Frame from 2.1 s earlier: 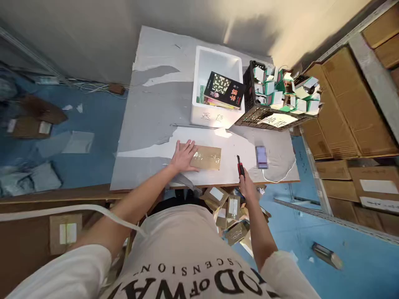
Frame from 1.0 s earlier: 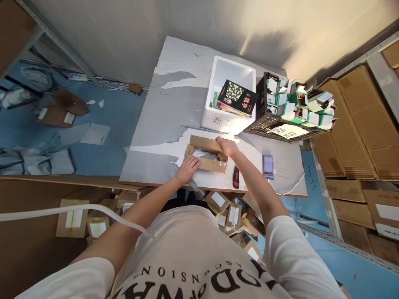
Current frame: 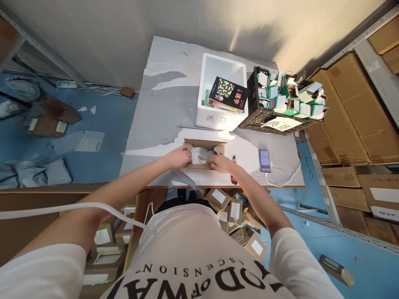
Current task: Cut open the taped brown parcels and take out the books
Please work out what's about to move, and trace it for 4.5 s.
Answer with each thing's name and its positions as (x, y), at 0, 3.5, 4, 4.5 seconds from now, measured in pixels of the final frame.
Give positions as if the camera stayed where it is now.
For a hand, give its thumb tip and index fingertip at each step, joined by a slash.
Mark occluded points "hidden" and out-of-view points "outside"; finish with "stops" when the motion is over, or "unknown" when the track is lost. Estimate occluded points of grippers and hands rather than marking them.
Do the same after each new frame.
taped brown cardboard parcel: (204, 154) (202, 159) (205, 142) (188, 159)
white foam wrapping sheet: (201, 155) (202, 159) (205, 158) (221, 154)
left hand: (186, 162)/(188, 163) (198, 173)/(196, 160) (191, 170)/(189, 142) (195, 163)/(191, 150)

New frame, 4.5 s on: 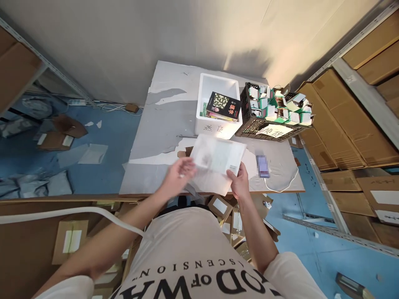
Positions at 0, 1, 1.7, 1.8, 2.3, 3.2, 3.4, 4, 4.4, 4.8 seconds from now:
white foam wrapping sheet: (217, 156) (173, 157) (153, 167) stops
green and yellow illustrated book: (221, 156) (199, 167) (215, 163) (214, 163) (208, 171) (207, 165) (208, 165) (214, 172) (204, 162) (213, 160)
left hand: (193, 165)/(191, 154) (162, 156)/(167, 157) (147, 168)/(131, 163) (164, 169)/(156, 161) (186, 185)/(187, 178) (192, 188)/(193, 181) (190, 182)/(192, 180) (194, 183)/(196, 184) (198, 182)/(203, 178) (193, 179)/(197, 176)
right hand: (227, 170)/(232, 161) (209, 176)/(210, 167) (224, 171)/(226, 163) (222, 171)/(224, 162) (232, 153)/(230, 149) (218, 143)/(219, 150) (215, 144)/(216, 150) (222, 150)/(217, 142) (219, 140)/(217, 142) (222, 136)/(220, 140)

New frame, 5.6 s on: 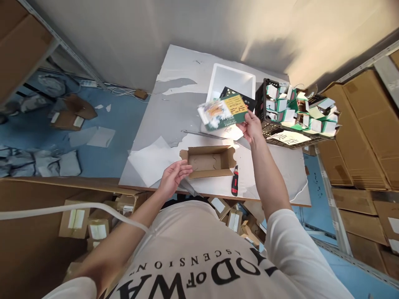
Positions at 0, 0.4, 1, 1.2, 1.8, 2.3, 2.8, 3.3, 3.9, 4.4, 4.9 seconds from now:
taped brown cardboard parcel: (208, 161) (208, 161) (208, 160) (207, 159) (206, 167) (206, 167) (205, 177) (206, 173) (203, 172) (201, 173) (204, 173)
red and black utility knife: (235, 182) (235, 182) (235, 182) (235, 182) (235, 182) (235, 182) (235, 182) (236, 177) (209, 168) (202, 173) (238, 183)
green and yellow illustrated book: (223, 112) (240, 98) hidden hidden hidden hidden hidden hidden hidden hidden hidden
left hand: (180, 164)/(187, 162) (169, 167)/(172, 166) (190, 177)/(190, 173) (186, 172)/(187, 166) (183, 177)/(186, 170) (186, 180)/(186, 173) (187, 177)/(184, 171) (195, 178)/(191, 170) (195, 183)/(200, 179) stops
right hand: (244, 112)/(243, 109) (254, 104)/(251, 100) (221, 174)/(222, 172) (224, 175)/(224, 175) (226, 181)/(223, 181) (220, 187)/(222, 186) (225, 183)/(226, 189) (234, 182)/(237, 182) (214, 177)/(209, 165) (211, 178)/(198, 169) (242, 189)/(229, 179)

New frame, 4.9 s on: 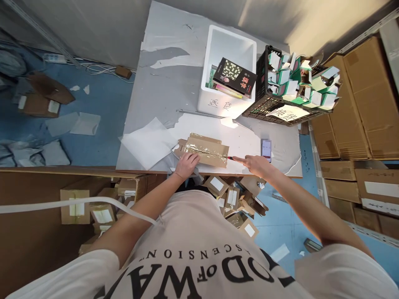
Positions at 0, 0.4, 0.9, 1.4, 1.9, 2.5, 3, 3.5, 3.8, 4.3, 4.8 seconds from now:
taped brown cardboard parcel: (205, 151) (207, 151) (208, 152) (204, 151) (202, 148) (206, 150) (268, 194) (255, 239) (240, 218) hidden hidden
red and black utility knife: (239, 159) (256, 156) (239, 158) stops
white foam wrapping sheet: (148, 143) (148, 143) (148, 143) (148, 142) (151, 139) (181, 138) (225, 146) (243, 203) (221, 201) stops
left hand: (198, 162)/(201, 158) (198, 162)/(202, 158) (195, 167)/(203, 159) (169, 151)/(164, 145) (143, 149)/(143, 147) (182, 150)/(184, 155) (228, 182)/(233, 176) (253, 218)/(246, 212) (250, 204)/(240, 195) (193, 175)/(191, 158) (90, 222)/(90, 209)
right hand: (244, 163)/(231, 156) (259, 164)/(255, 152) (237, 166)/(243, 160) (219, 157)/(227, 150) (219, 154)/(224, 149) (222, 156)/(221, 155) (284, 234)/(270, 213) (261, 274)/(253, 259) (259, 241)/(254, 235) (228, 161)/(229, 153) (102, 191)/(101, 182)

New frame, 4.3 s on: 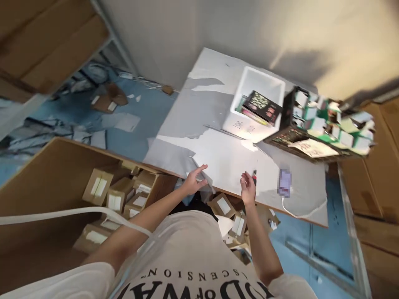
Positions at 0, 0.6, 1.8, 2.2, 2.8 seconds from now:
taped brown parcel with white labels: (117, 199) (117, 199) (115, 199) (112, 199) (98, 202)
left hand: (207, 182)/(208, 167) (111, 200)/(114, 189) unknown
right hand: (242, 180)/(244, 173) (129, 175)/(131, 168) (118, 197)/(119, 186) (115, 193)/(115, 183) (96, 190)/(101, 182)

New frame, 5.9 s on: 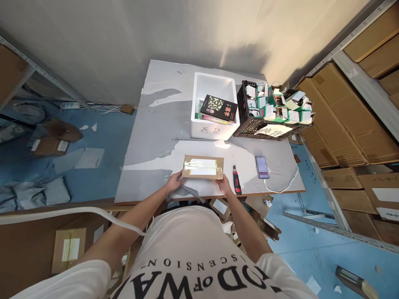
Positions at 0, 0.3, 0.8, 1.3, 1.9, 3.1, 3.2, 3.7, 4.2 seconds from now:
left hand: (186, 178)/(186, 171) (185, 175)/(186, 174) (186, 169)/(182, 179) (182, 175)/(183, 174) (183, 180)/(185, 175) (184, 184)/(183, 169) (184, 182)/(183, 170) (184, 168)/(184, 170) (182, 167)/(183, 171)
right hand: (215, 180)/(216, 173) (219, 176)/(219, 175) (217, 171)/(219, 177) (222, 177)/(219, 176) (219, 180)/(219, 177) (221, 178)/(218, 174) (219, 181)/(218, 173) (219, 172)/(215, 173) (221, 169)/(215, 171)

